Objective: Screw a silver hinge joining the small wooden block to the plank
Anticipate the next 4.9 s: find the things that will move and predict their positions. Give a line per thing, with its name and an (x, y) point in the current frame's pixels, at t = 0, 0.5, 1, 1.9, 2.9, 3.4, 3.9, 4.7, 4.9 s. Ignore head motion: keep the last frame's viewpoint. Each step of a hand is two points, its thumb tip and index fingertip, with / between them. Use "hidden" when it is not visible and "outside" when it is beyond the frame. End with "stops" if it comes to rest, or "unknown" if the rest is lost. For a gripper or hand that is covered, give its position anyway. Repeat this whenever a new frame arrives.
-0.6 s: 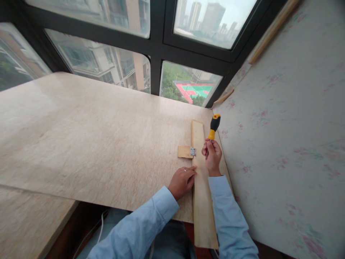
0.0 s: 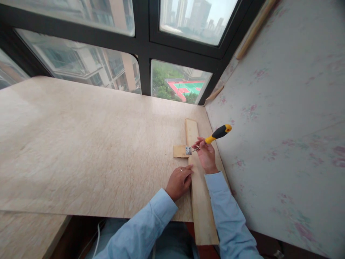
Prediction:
yellow and black screwdriver: (213, 137) (211, 140) (208, 141) (210, 139) (209, 140) (208, 137) stops
left hand: (190, 177)/(194, 175) (189, 176)/(194, 175) (189, 175)/(194, 174) (213, 145)/(217, 136) (213, 147)/(212, 137) (214, 143)/(214, 133) (217, 142)/(212, 133) (211, 143)/(212, 132) (212, 145)/(211, 135)
right hand: (201, 142)/(199, 139) (200, 144)/(196, 142) (197, 145)/(193, 142) (195, 148)/(192, 143) (199, 147)/(202, 140) unknown

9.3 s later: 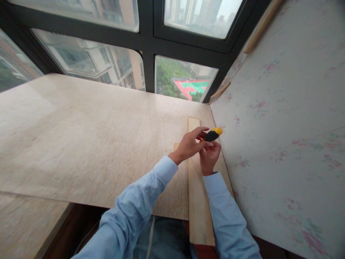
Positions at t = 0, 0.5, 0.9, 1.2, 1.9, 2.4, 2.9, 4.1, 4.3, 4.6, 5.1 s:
yellow and black screwdriver: (209, 137) (205, 133) (207, 136) (206, 134) (207, 135) (202, 136) (203, 135) (205, 136) (202, 136) (203, 134) (208, 136)
left hand: (210, 142)/(210, 131) (208, 138)/(211, 127) (209, 142)/(207, 131) (210, 142)/(208, 133) (210, 142)/(209, 132) (210, 142)/(202, 138) (205, 141)/(206, 130) (208, 142)/(207, 128) (209, 142)/(209, 125) (202, 141)/(206, 128) (205, 142)/(209, 134)
right hand: (198, 146)/(208, 142) (204, 143)/(199, 138) (198, 144)/(204, 142) (203, 143)/(200, 141) (202, 143)/(201, 140) (196, 146)/(204, 138) (198, 145)/(199, 139) stops

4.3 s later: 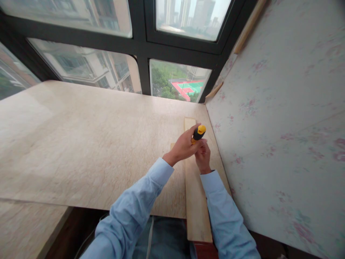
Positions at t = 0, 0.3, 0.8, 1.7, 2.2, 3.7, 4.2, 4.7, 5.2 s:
left hand: (203, 141)/(203, 125) (197, 140)/(200, 127) (200, 141)/(203, 134) (199, 141)/(198, 131) (206, 136)/(197, 130) (199, 140)/(202, 128) (204, 141)/(203, 130) stops

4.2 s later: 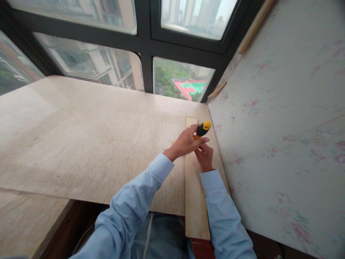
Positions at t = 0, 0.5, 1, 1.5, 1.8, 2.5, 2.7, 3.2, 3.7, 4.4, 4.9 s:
yellow and black screwdriver: (201, 132) (200, 134) (203, 132) (185, 122) (167, 132) (146, 143) (148, 145) (146, 146) stops
left hand: (206, 139)/(204, 129) (201, 141)/(203, 131) (199, 139)/(205, 130) (189, 127)/(186, 121) (171, 132)/(169, 130) (151, 138)/(152, 139) (153, 141)/(153, 140) (150, 142)/(152, 140) stops
right hand: (193, 144)/(192, 142) (191, 145)/(191, 141) (194, 143)/(190, 141) (186, 150)/(188, 140) (185, 152)/(186, 143) (186, 150)/(186, 143) (186, 150)/(187, 143) (188, 144)/(190, 146) (190, 144)/(189, 146) (188, 146)/(190, 142) (190, 143)/(190, 146)

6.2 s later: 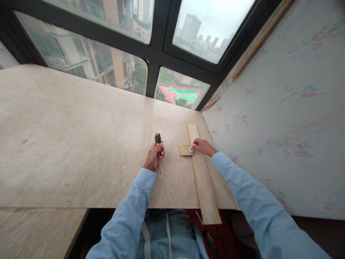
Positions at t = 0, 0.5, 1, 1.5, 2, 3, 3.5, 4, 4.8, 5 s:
small metal screw: hidden hidden (193, 146) (194, 146) (196, 149) (195, 147) (175, 142) hidden hidden hidden
right hand: (194, 146)/(193, 146) (195, 147)/(192, 149) (194, 146)/(193, 147) (196, 146)/(194, 147) (197, 150)/(197, 150) (197, 148)/(196, 148) (177, 144)/(178, 143) (161, 150)/(157, 151) (190, 156)/(188, 156) (188, 157)/(187, 157)

